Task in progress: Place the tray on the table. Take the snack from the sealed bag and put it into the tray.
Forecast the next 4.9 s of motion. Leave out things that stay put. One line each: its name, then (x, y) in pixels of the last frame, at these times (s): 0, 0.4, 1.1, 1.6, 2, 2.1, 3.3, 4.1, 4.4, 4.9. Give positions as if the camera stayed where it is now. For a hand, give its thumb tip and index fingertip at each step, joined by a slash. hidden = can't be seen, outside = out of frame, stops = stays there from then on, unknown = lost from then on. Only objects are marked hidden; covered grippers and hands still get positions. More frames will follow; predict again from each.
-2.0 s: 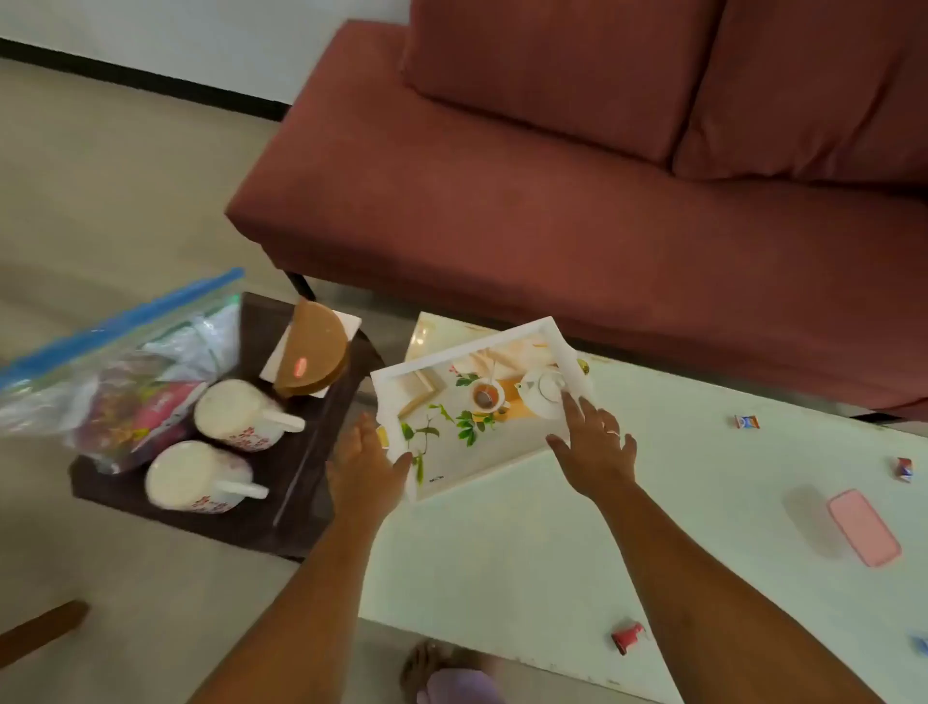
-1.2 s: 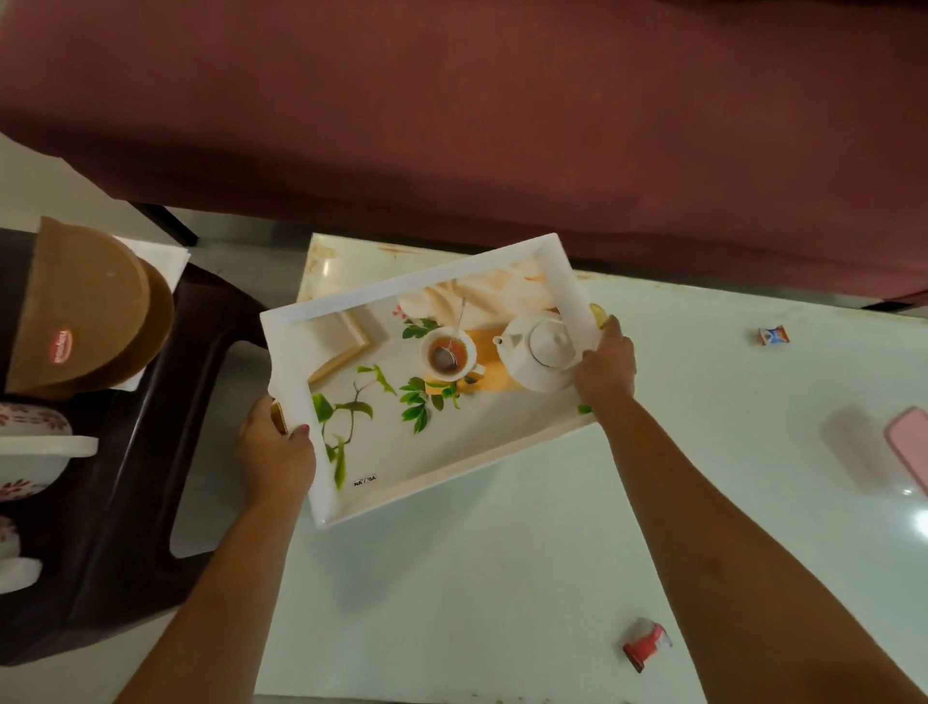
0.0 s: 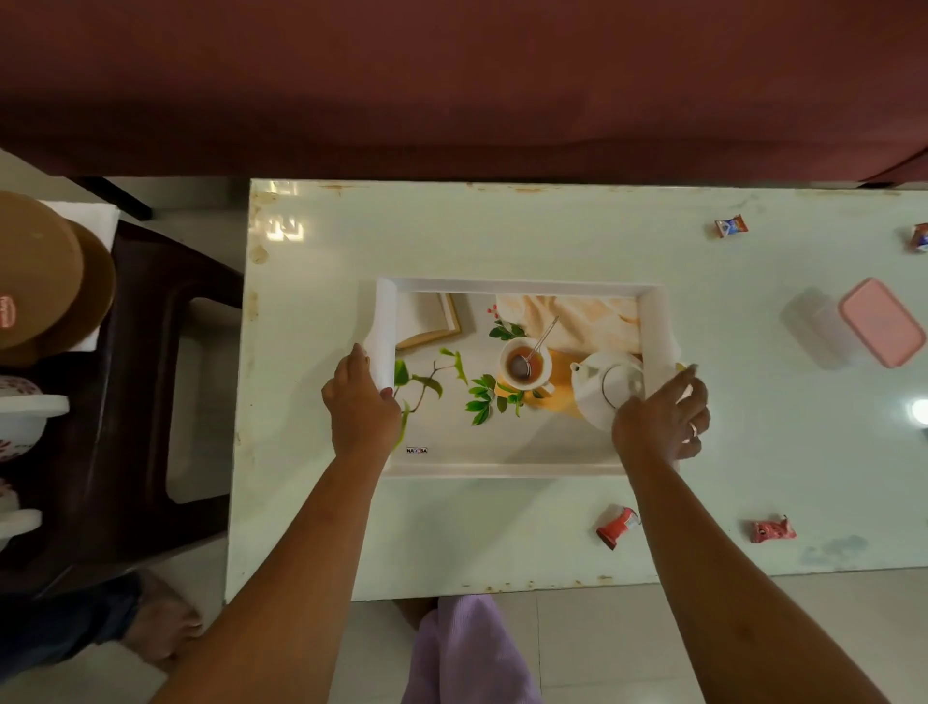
left hand: (384, 387)/(352, 346) (335, 345)/(294, 310) outside outside unknown
right hand: (638, 403)/(695, 371) (472, 345)/(510, 280) (21, 263)/(30, 176) outside outside unknown

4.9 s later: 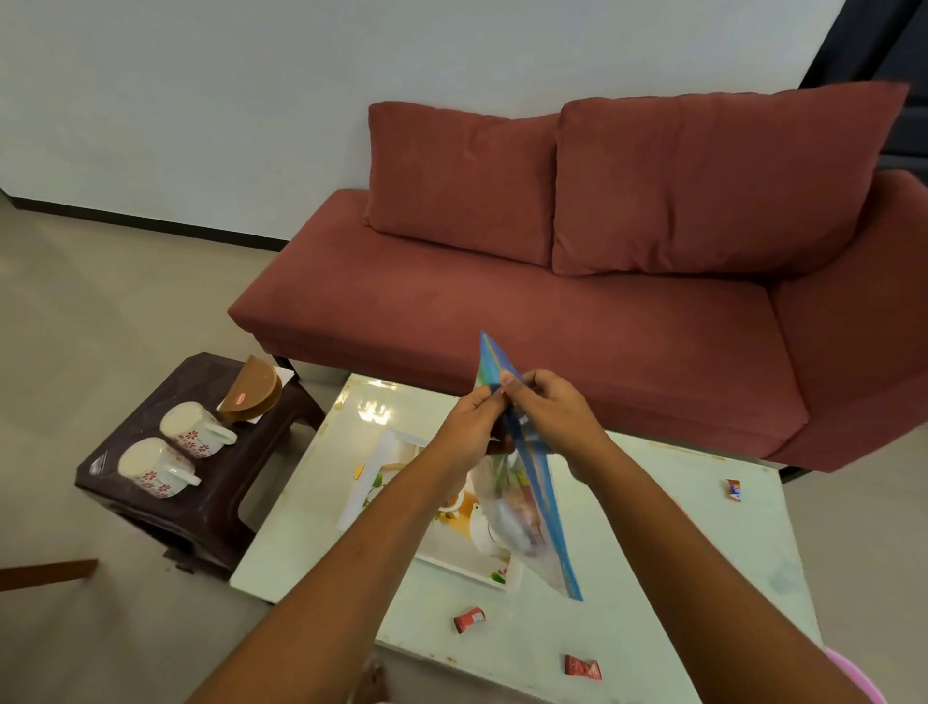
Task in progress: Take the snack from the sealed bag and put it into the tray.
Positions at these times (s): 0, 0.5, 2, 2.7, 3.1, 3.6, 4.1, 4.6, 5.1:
clear zip bag with blue seal: (519, 494) (536, 499) (361, 401) (345, 422) (360, 410) (389, 409) (355, 428) (351, 401) (357, 408)
green soya sticks packet: hidden hidden (371, 379) (364, 390) (365, 400) (388, 361) (350, 371) (346, 379) (363, 386)
pink Tedhe Medhe snack packet: hidden hidden hidden hidden hidden hidden (379, 445) (383, 405) (387, 429)
left hand: (508, 389)/(523, 401) (515, 390)/(528, 414) (399, 301)/(392, 336) (386, 345)/(378, 370) (381, 346)/(376, 367) (402, 389)/(395, 404) (360, 382)/(365, 385) (354, 401)/(343, 402) (318, 397)/(316, 391)
right hand: (504, 371)/(506, 396) (523, 363)/(522, 392) (408, 298)/(408, 326) (385, 305)/(392, 326) (418, 357)/(417, 379) (439, 351)/(432, 366) (443, 407)/(435, 417) (406, 377)/(394, 390) (436, 405)/(426, 413)

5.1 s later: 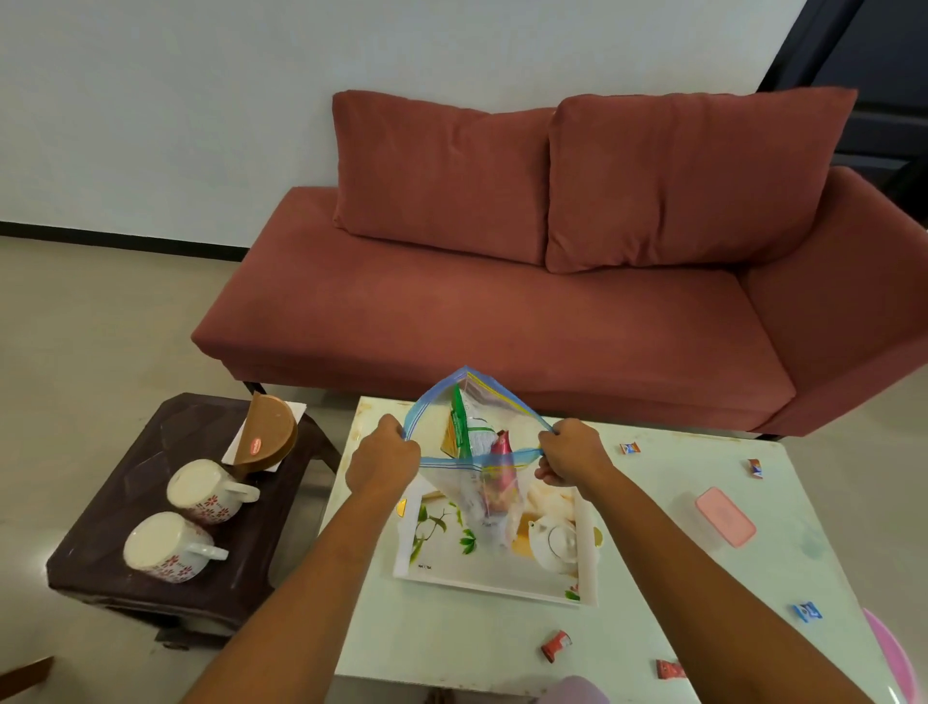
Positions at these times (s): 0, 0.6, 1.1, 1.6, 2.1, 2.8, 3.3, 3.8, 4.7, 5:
clear zip bag with blue seal: (478, 457) (497, 532) (453, 504) (473, 532) (467, 528) (447, 498) (467, 499) (441, 451) (441, 502) (442, 497)
green soya sticks packet: (468, 428) (450, 503) (443, 453) (472, 465) (482, 450) (471, 386) (503, 405) (569, 384) (584, 493) (585, 501)
pink Tedhe Medhe snack packet: (499, 472) (514, 539) (461, 512) (491, 541) (485, 530) (456, 459) (476, 469) (466, 440) (429, 468) (431, 467)
left hand: (405, 444)/(401, 438) (417, 504)/(417, 469) (434, 490)/(429, 422) (463, 509)/(458, 433) (456, 488)/(465, 414) (451, 392)/(447, 408) (511, 429)/(480, 426) (400, 412)/(411, 380) (454, 493)/(459, 442) (467, 493)/(471, 442)
right hand: (550, 439)/(541, 449) (502, 455)/(491, 463) (494, 457)/(486, 444) (476, 459)/(480, 465) (464, 472)/(472, 455) (495, 394)/(488, 378) (509, 431)/(492, 353) (619, 388)/(620, 375) (596, 525)/(603, 502) (605, 537)/(606, 511)

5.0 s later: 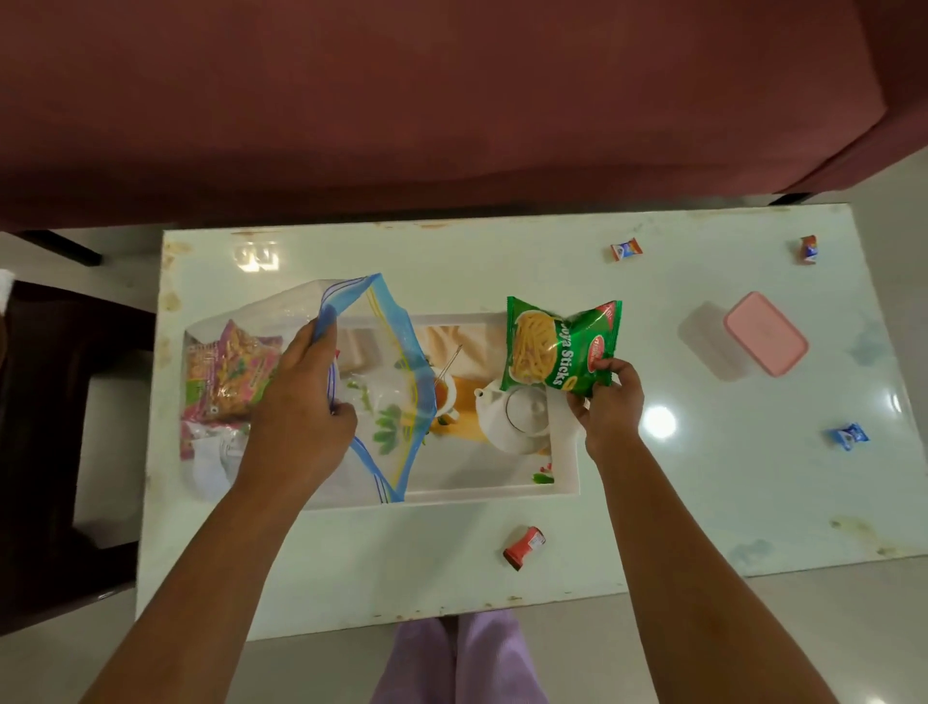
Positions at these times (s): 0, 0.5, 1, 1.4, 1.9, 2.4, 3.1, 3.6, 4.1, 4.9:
clear zip bag with blue seal: (326, 389) (327, 386) (333, 388) (326, 391) (305, 410) (286, 426) (277, 409) (277, 409) (277, 409) (254, 436)
green soya sticks packet: (560, 347) (540, 352) (551, 343) (555, 344) (544, 344) stops
pink Tedhe Medhe snack packet: (246, 373) (244, 371) (249, 373) (241, 375) (275, 407) (288, 407) (536, 416) (552, 441) stops
left hand: (342, 399)/(329, 303) (357, 395)/(341, 300) (363, 398)/(348, 304) (343, 404)/(353, 313) (226, 431)/(228, 363) (230, 421)/(220, 366) (522, 416)/(508, 388) (529, 450)/(506, 434) (538, 456)/(512, 431) (172, 451)/(154, 401)
right hand: (591, 402)/(595, 367) (593, 382)/(597, 357) (496, 387)/(509, 339) (483, 354)/(505, 313) (281, 422)/(258, 360) (326, 442)/(310, 379) (559, 431)/(575, 376) (560, 444)/(573, 431) (570, 425)/(621, 400) (208, 398)/(188, 381)

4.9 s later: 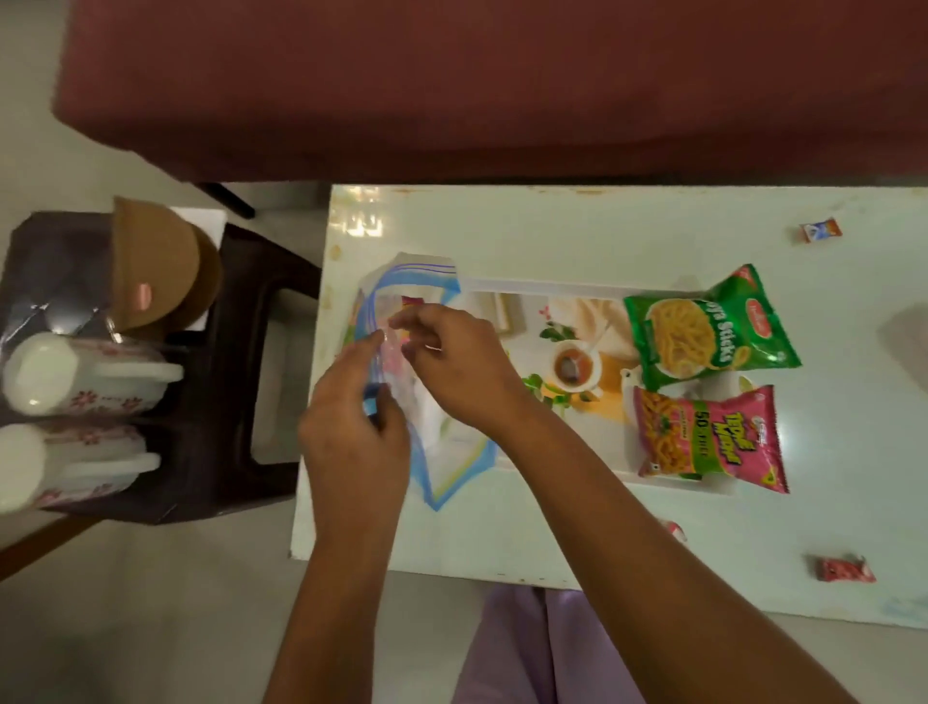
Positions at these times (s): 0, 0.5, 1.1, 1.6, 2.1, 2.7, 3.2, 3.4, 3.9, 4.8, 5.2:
clear zip bag with blue seal: (418, 385) (416, 341) (416, 334) (438, 329) (445, 327) (442, 330) (439, 339) (446, 338) (461, 340) stops
pink Tedhe Medhe snack packet: hidden hidden (408, 294) (545, 289) (563, 348) (511, 358) (637, 339) (705, 336) (644, 323) (629, 323) (630, 325)
left hand: (384, 385)/(372, 337) (382, 394)/(362, 334) (392, 356)/(367, 312) (417, 355)/(437, 312) (472, 315)/(460, 319) (468, 316)/(456, 331) (451, 324)/(445, 332) (479, 342)/(477, 318) (504, 349)/(509, 315) (516, 358)/(522, 325) (511, 363)/(516, 328)

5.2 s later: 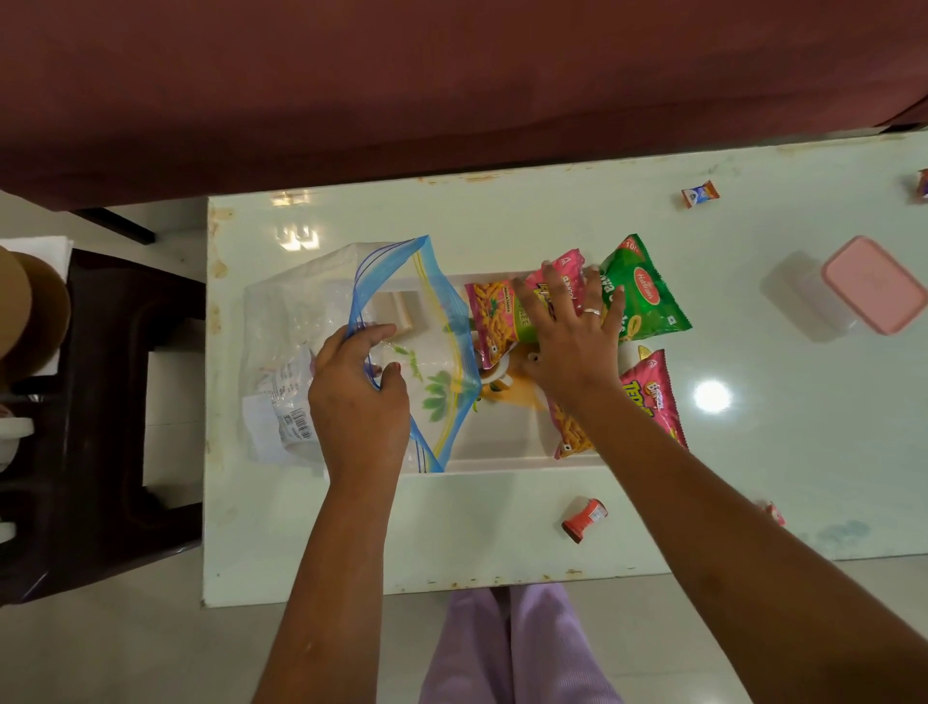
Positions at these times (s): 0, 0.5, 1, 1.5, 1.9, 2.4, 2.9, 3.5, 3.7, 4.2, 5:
clear zip bag with blue seal: (358, 353) (361, 359) (363, 361) (362, 365) (340, 379) (309, 406) (208, 415) (253, 373) (267, 382) (291, 384) (318, 395)
pink Tedhe Medhe snack packet: (635, 404) (635, 404) (635, 404) (619, 399) stops
pink Tedhe Medhe snack packet: (286, 406) (284, 413) (286, 411) (283, 417) (287, 412) (293, 406) (298, 399) (373, 391) (403, 380) (527, 377) (445, 392)
left hand: (388, 364)/(387, 325) (393, 374)/(396, 332) (395, 381)/(396, 335) (385, 395)/(392, 343) (336, 422)/(350, 349) (301, 453)/(324, 365) (259, 431)/(231, 362) (379, 409)/(349, 400) (397, 417)/(364, 376) (385, 391)/(348, 349) (417, 369)/(395, 367)
right hand: (512, 348)/(521, 272) (574, 350)/(541, 277) (544, 401)/(549, 326) (550, 428)/(555, 364) (398, 418)/(365, 394) unknown

